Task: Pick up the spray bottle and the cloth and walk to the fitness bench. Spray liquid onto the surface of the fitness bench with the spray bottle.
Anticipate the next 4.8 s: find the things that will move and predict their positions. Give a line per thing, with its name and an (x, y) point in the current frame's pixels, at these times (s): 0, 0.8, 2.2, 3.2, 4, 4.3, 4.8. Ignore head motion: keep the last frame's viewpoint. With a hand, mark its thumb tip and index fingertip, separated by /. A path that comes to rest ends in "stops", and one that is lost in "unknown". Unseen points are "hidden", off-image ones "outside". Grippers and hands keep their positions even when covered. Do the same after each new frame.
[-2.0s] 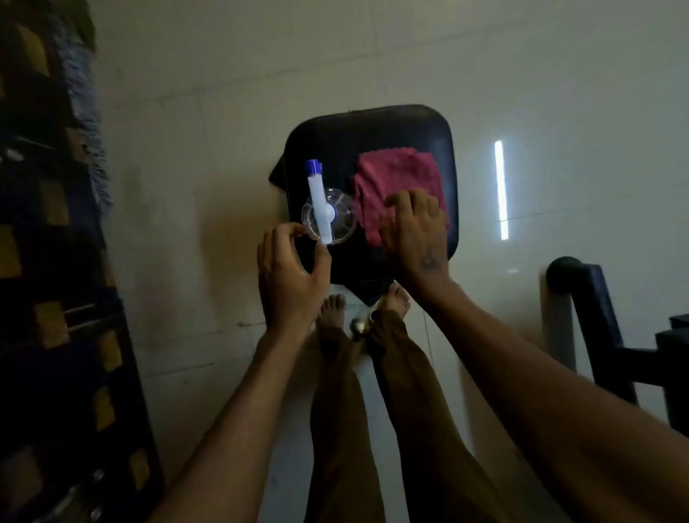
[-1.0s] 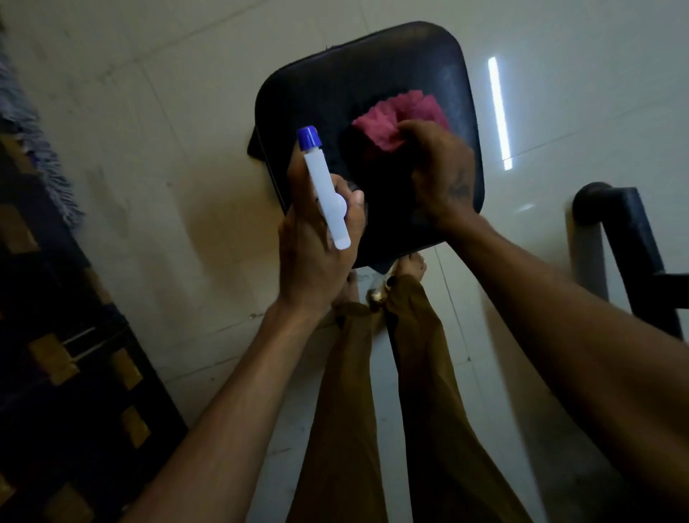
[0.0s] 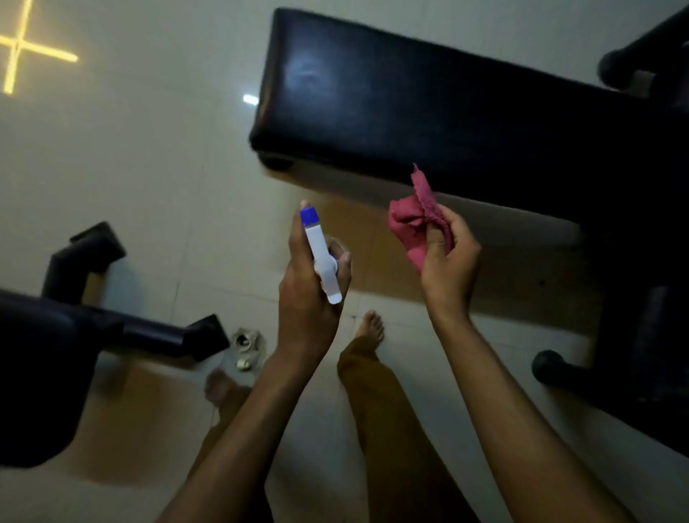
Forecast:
clear spray bottle with white and blue trigger: (325, 263) (554, 98) (469, 115) (464, 176) (549, 211) (574, 213) (610, 235)
pink cloth: (419, 221) (608, 140) (594, 159) stops
left hand: (339, 252)/(305, 212) (627, 64)/(574, 48) (341, 85)/(312, 67) (315, 74)/(291, 52) (414, 120)/(397, 90) (459, 135)/(447, 99) (502, 145)/(496, 110)
right hand: (436, 226)/(434, 204) (610, 147)/(616, 137) (459, 64)/(445, 47) (435, 135)/(421, 121) (534, 165)/(522, 142) (572, 165)/(566, 149) (634, 168)/(619, 163)

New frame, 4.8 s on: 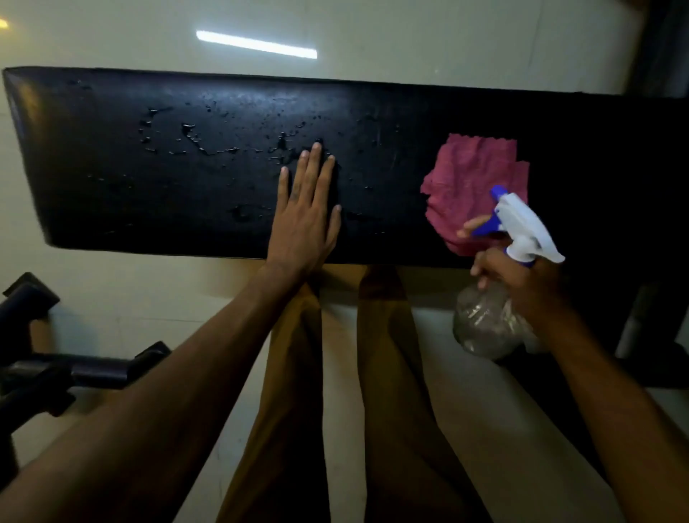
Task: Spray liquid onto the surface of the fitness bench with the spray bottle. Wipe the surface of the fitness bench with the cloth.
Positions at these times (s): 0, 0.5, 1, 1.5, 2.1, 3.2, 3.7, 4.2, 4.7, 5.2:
clear spray bottle with white and blue trigger: (508, 278) (668, 196) (642, 193) (633, 190) stops
pink cloth: (475, 192) (475, 192) (475, 192) (475, 192) (464, 192) (320, 143) (325, 189) (353, 229) (416, 203) (367, 135)
left hand: (339, 205)/(324, 157) (408, 197)/(399, 147) (408, 195)/(397, 147) (410, 193)/(399, 145) (324, 186)/(306, 147) (240, 179)/(222, 138) stops
right hand: (476, 255)/(466, 240) outside outside (537, 229)/(551, 216) (483, 186)/(490, 171) (277, 147)/(292, 102) (295, 195)/(305, 157) (328, 239)/(340, 204) (398, 193)/(423, 163) (323, 116)/(350, 77)

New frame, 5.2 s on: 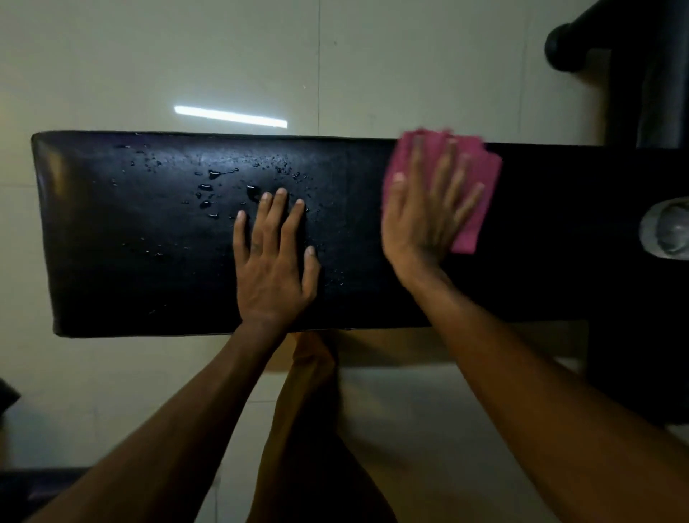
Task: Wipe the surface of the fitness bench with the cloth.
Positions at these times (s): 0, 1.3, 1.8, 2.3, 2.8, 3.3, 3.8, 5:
pink cloth: (441, 191) (350, 180) (251, 192) (111, 188) (151, 182) (109, 267) (108, 289) (295, 282)
left hand: (308, 243)/(291, 198) (387, 186)/(360, 139) (288, 191)/(252, 150) (143, 187)/(101, 145) (189, 183)/(174, 135) (128, 254)/(77, 244) (112, 288)/(63, 286) (195, 287)/(174, 254)
right hand: (401, 175)/(426, 137) (439, 188)/(448, 147) (401, 185)/(403, 142) (311, 203)/(307, 157) (281, 204)/(269, 158) (279, 202)/(271, 155) (279, 200)/(270, 157) (277, 319)/(264, 248)

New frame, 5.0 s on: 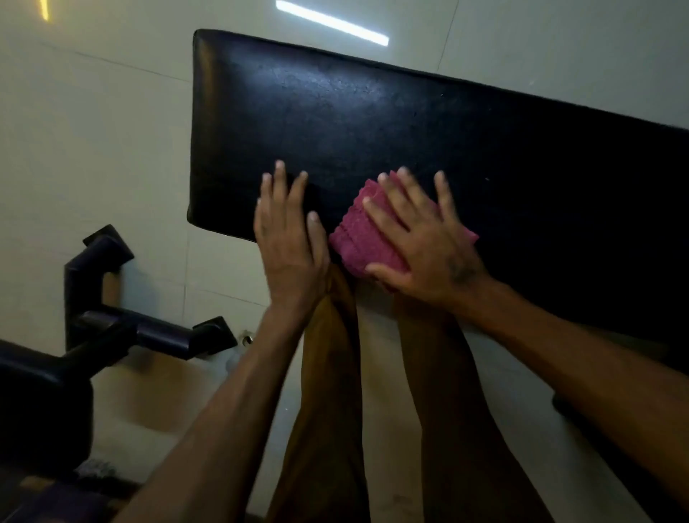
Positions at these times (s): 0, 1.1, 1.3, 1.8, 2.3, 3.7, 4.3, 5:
pink cloth: (396, 230) (430, 237) (507, 250) (462, 133) (429, 141) (508, 258) (614, 300) (655, 315)
left hand: (311, 213)/(298, 177) (283, 166)/(279, 128) (295, 162)/(282, 126) (296, 162)/(283, 125) (297, 164)/(284, 127) (457, 173)/(464, 117) (456, 175)/(467, 118) (460, 177)/(468, 121)
right hand: (370, 259)/(376, 190) (392, 239)/(416, 192) (503, 232)/(558, 210) (427, 101)/(475, 60) (402, 152)/(411, 82) (458, 268)/(503, 221) (606, 295)/(657, 289) (665, 308)/outside

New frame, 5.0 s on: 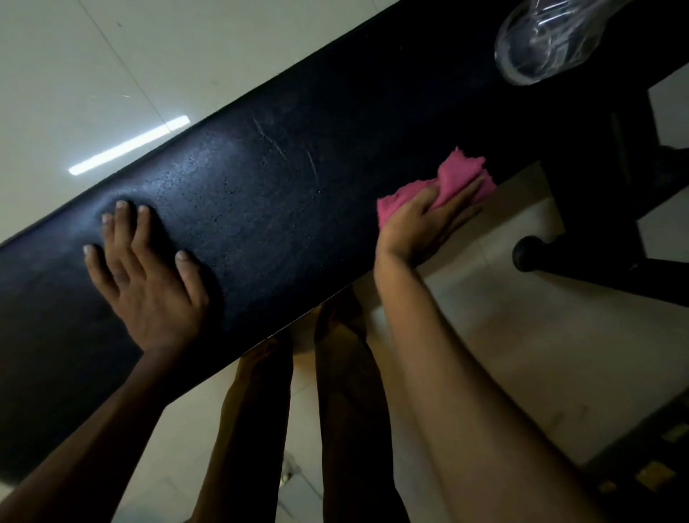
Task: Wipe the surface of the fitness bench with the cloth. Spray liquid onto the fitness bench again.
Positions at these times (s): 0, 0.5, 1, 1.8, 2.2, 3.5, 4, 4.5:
clear spray bottle with white and blue trigger: (565, 30) (565, 30) (565, 30) (565, 30) (565, 30) (565, 30) (518, 144) (480, 266)
pink cloth: (437, 194) (403, 145) (297, 120) (345, 163) (362, 145) (320, 160) stops
left hand: (180, 250)/(133, 210) (180, 251)/(132, 209) (179, 248)/(130, 208) (181, 248)/(131, 207) (181, 250)/(134, 208) (426, 101)/(396, 52) (400, 125)/(370, 71) (396, 137)/(377, 73)
right hand: (434, 186)/(478, 181) (372, 131)/(410, 94) (269, 129)/(252, 84) (328, 177)/(327, 113) (339, 154)/(362, 95) (595, 22)/outside (585, 52)/(573, 11) (521, 184)/(507, 184)

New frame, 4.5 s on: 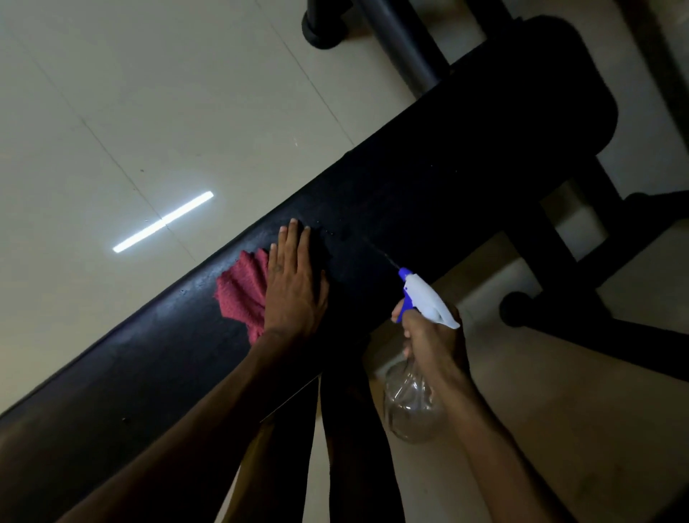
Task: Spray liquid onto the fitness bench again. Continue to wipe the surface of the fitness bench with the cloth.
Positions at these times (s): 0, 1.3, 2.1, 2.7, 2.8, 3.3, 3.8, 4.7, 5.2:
clear spray bottle with white and blue trigger: (420, 358) (584, 300) (521, 335) (471, 363) (460, 345) (162, 418) (144, 425) (148, 419) (148, 419)
pink cloth: (248, 293) (248, 293) (248, 293) (248, 293) (248, 293) (248, 293) (248, 293) (336, 239) (318, 221)
left hand: (324, 272)/(304, 229) (440, 228)/(430, 187) (390, 275)/(379, 232) (375, 288)/(364, 247) (364, 290)/(354, 250) (173, 428)/(164, 407) (176, 452)/(153, 436) (274, 294)/(244, 282) (276, 296)/(244, 281)
right hand: (406, 317)/(395, 317) (585, 264)/(584, 256) (517, 308)/(511, 297) (465, 336)/(447, 322) (449, 321)/(435, 306) (127, 399)/(122, 388) (110, 458)/(112, 366) (353, 242)/(344, 191) (308, 254)/(282, 226)

